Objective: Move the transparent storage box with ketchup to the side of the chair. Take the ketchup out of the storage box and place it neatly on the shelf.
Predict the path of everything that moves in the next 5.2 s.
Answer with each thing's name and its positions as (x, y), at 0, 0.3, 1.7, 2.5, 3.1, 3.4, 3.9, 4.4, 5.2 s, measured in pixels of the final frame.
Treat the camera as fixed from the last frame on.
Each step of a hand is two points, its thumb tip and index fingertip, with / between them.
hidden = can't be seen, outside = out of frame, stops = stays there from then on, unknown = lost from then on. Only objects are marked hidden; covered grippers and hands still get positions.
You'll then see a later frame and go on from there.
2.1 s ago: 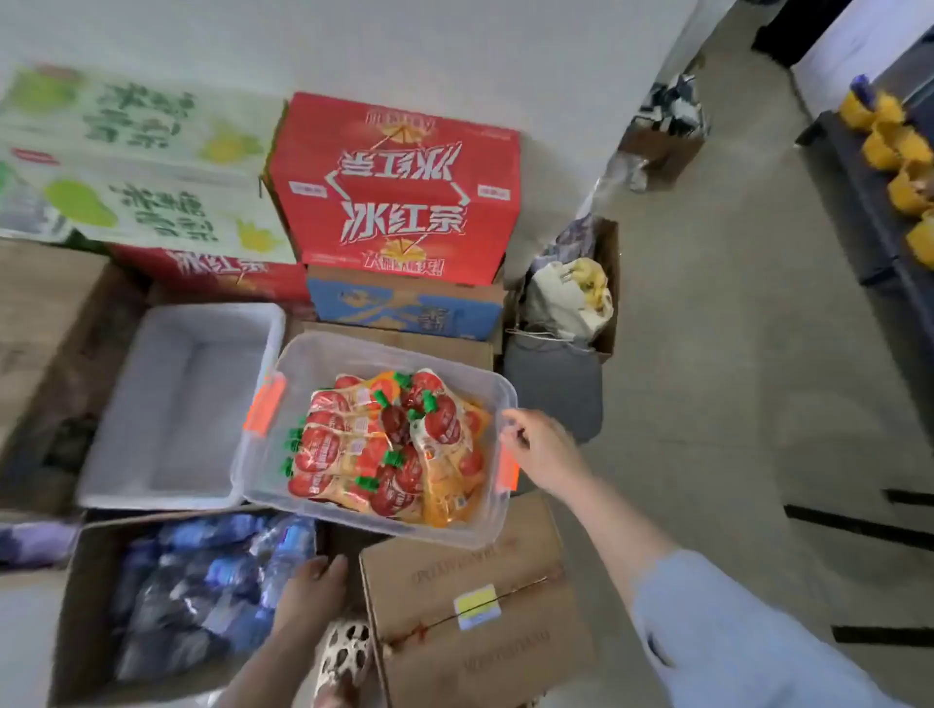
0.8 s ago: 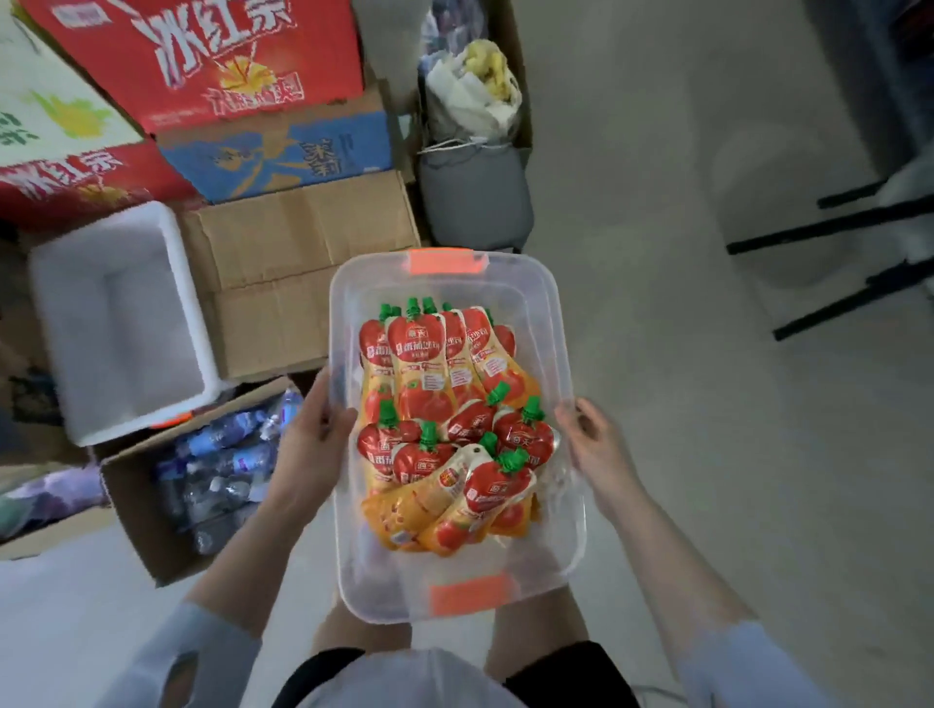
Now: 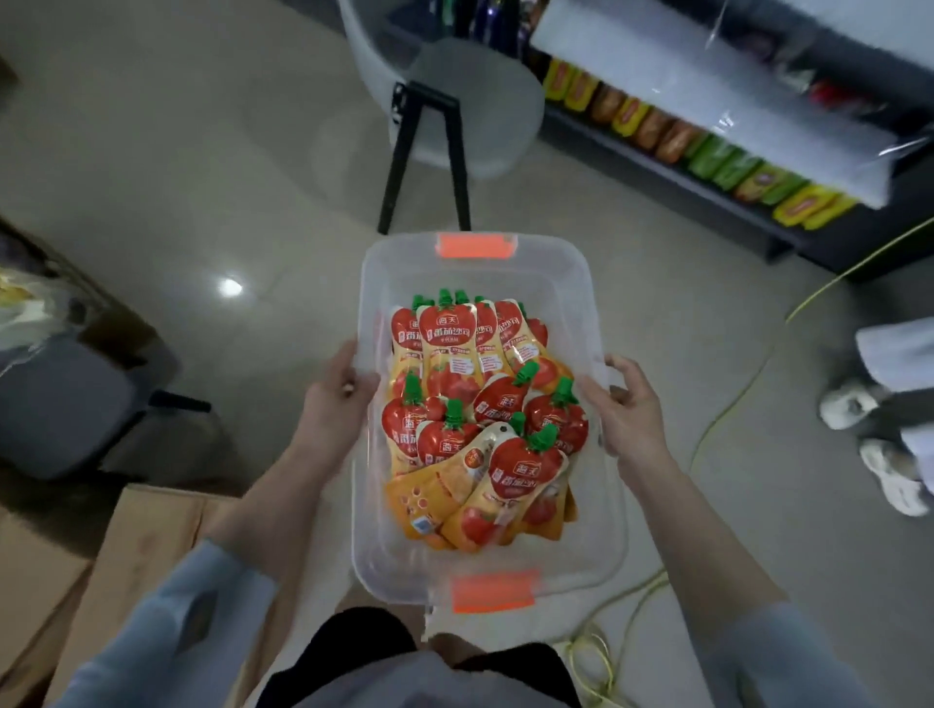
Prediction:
transparent storage box with orange latches: (486, 420) (586, 257) (493, 15) (491, 10) (487, 41) stops
ketchup pouch with green cap: (504, 489) (600, 310) outside (532, 13) outside outside outside outside outside
ketchup pouch with green cap: (445, 482) (543, 304) (523, 24) (523, 40) (528, 43) (515, 23) outside outside outside
ketchup pouch with green cap: (448, 438) (539, 295) (504, 62) (505, 67) (505, 67) hidden hidden hidden hidden
ketchup pouch with green cap: (451, 350) (564, 196) (456, 6) (458, 27) stops
left hand: (375, 367)/(374, 340) (504, 194)/(510, 171) (470, 26)/(443, 30) (495, 32)/(471, 23) (534, 49)/(519, 58) (523, 21)/(512, 28) outside outside outside
right hand: (579, 376)/(592, 360) (680, 232)/(691, 227) outside (530, 9)/(525, 2) outside outside outside outside outside

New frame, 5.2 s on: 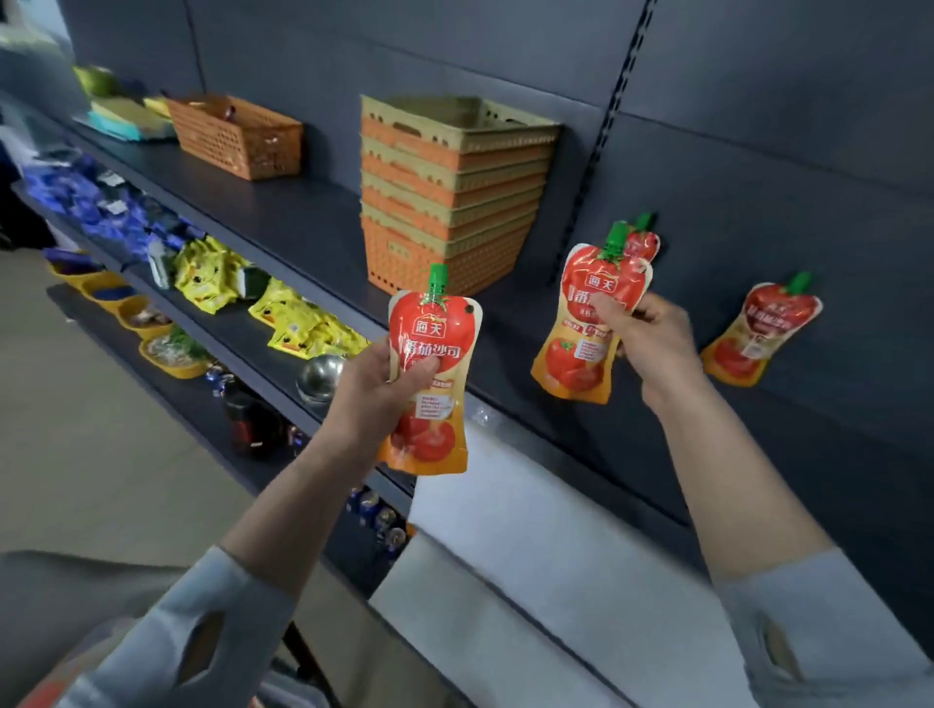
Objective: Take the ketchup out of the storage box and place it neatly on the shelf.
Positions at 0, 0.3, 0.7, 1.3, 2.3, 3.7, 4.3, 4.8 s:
ketchup pouch with green cap: (588, 321) (630, 298) (613, 278) (627, 256) stops
ketchup pouch with green cap: (429, 382) (487, 332) (495, 319) (538, 322) (601, 293) hidden hidden hidden
left hand: (436, 361)/(435, 354) (499, 309)/(493, 304) (508, 296)/(500, 289) (556, 299)/(546, 294) (588, 351)/(585, 313) outside outside outside
right hand: (592, 295)/(593, 293) (635, 277)/(640, 283) (620, 263)/(622, 260) (634, 244)/(634, 249) (628, 256)/(634, 247) (263, 683)/(258, 662) outside outside

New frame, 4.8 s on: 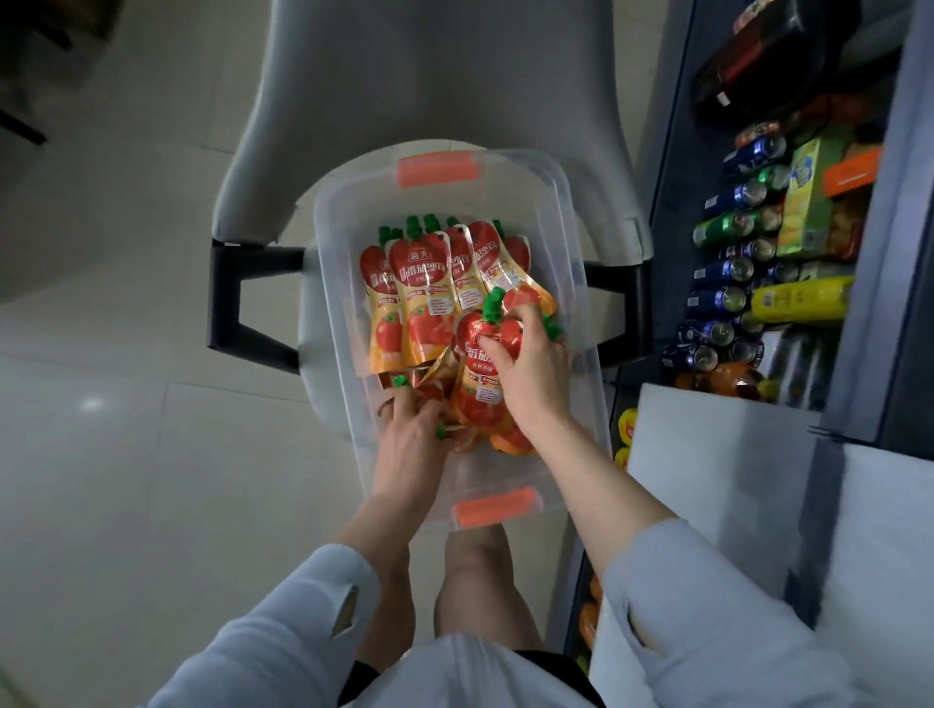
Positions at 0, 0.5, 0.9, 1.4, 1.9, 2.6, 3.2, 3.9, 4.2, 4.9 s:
ketchup pouch with green cap: (485, 372) (504, 394) (662, 448) outside hidden hidden hidden hidden hidden hidden
ketchup pouch with green cap: (433, 428) (431, 432) (465, 424) (863, 566) hidden hidden hidden hidden hidden hidden
left hand: (459, 438)/(444, 418) (458, 440)/(456, 430) (495, 402)/(499, 398) outside unknown
right hand: (487, 333)/(507, 313) (502, 376)/(512, 361) (691, 424)/(690, 412) outside unknown

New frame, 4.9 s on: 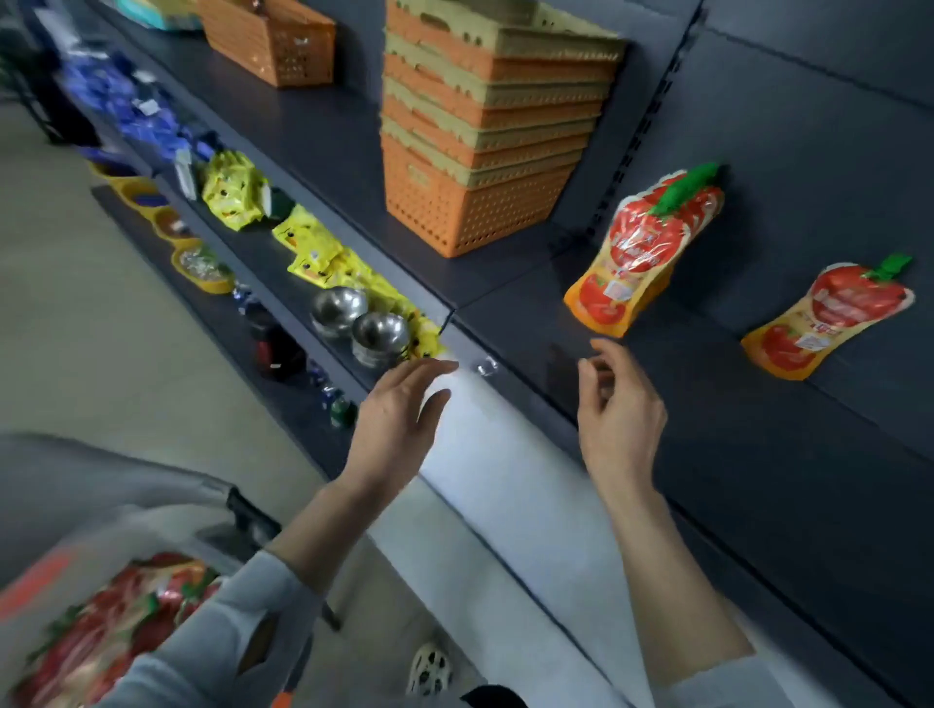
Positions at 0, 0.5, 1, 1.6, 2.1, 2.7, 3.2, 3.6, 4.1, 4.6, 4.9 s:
ketchup pouch with green cap: (239, 640) (239, 640) (226, 639) (203, 628) (321, 567) (731, 440) (756, 317) (743, 279) (782, 263) stops
ketchup pouch with green cap: (34, 676) (34, 676) (62, 661) (68, 681) (160, 615) (564, 424) (636, 337) (627, 317) (680, 341) (743, 325) (740, 290)
left hand: (444, 392)/(455, 366) outside/(121, 691) (161, 659)/(139, 659) (74, 661)/(47, 652) (178, 571)/(176, 564) (579, 390)/(565, 367) (646, 309)/(635, 290) (633, 295)/(624, 278) (683, 319)/(683, 301) (714, 340)/(698, 291) (695, 366)/(692, 316)
right hand: (590, 363)/(593, 343) (232, 643)/(235, 616) (194, 655)/(239, 608) (189, 607)/(197, 597) (321, 536)/(333, 518) (749, 406)/(760, 397) (777, 285)/(779, 292) (775, 255)/(774, 260) (731, 315)/(740, 294) (752, 304)/(753, 300) (765, 276)/(776, 275)

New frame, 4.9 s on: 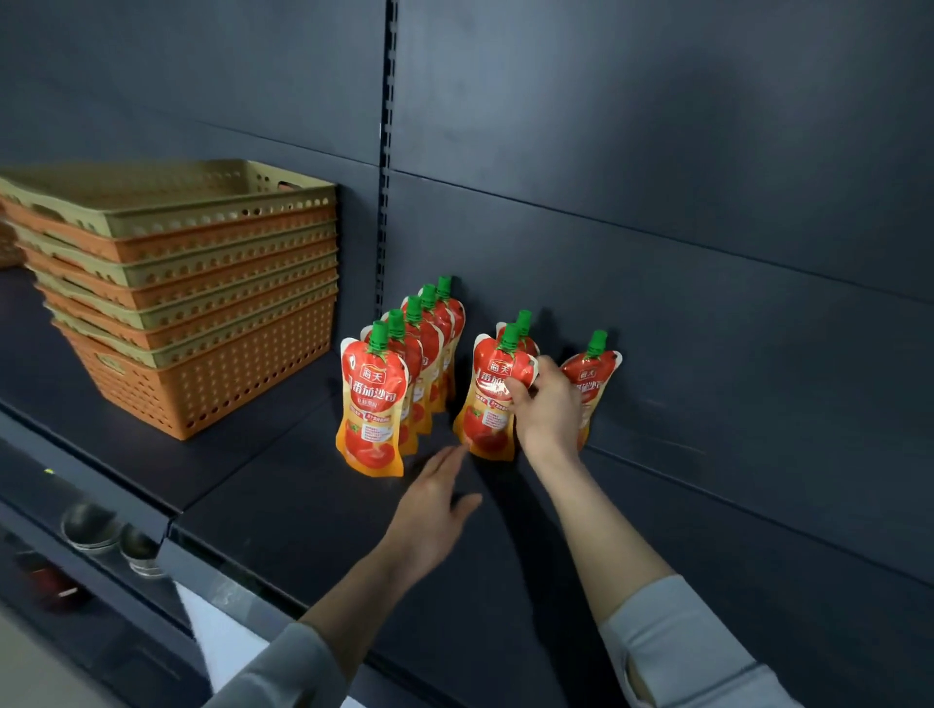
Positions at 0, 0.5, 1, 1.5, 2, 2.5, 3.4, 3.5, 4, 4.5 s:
left hand: (476, 491)/(462, 434) (486, 469)/(460, 409) (487, 473)/(468, 413) (487, 474)/(471, 417) (491, 474)/(479, 420) (543, 485)/(540, 436) (453, 534)/(466, 493) (381, 588)/(398, 541) outside outside
right hand: (513, 377)/(523, 372) (525, 315)/(531, 296) (517, 329)/(509, 316) (516, 350)/(517, 344) (615, 342)/(612, 321) (619, 369)/(615, 364) (569, 480)/(574, 443) (503, 536)/(505, 496) outside outside

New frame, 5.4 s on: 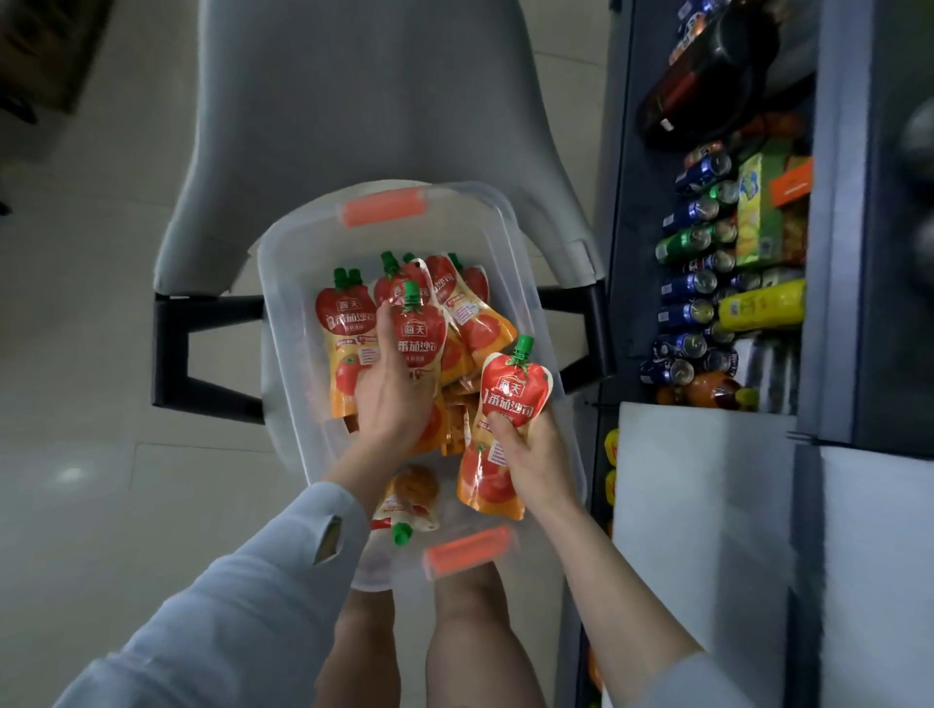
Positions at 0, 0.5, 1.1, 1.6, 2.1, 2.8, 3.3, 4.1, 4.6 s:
ketchup pouch with green cap: (504, 435) (769, 663) hidden hidden hidden hidden hidden hidden hidden
ketchup pouch with green cap: (416, 362) (531, 446) hidden hidden hidden hidden hidden hidden hidden
left hand: (431, 367)/(379, 301) (558, 426)/(520, 363) unknown
right hand: (489, 412)/(506, 394) (753, 576)/(734, 542) unknown

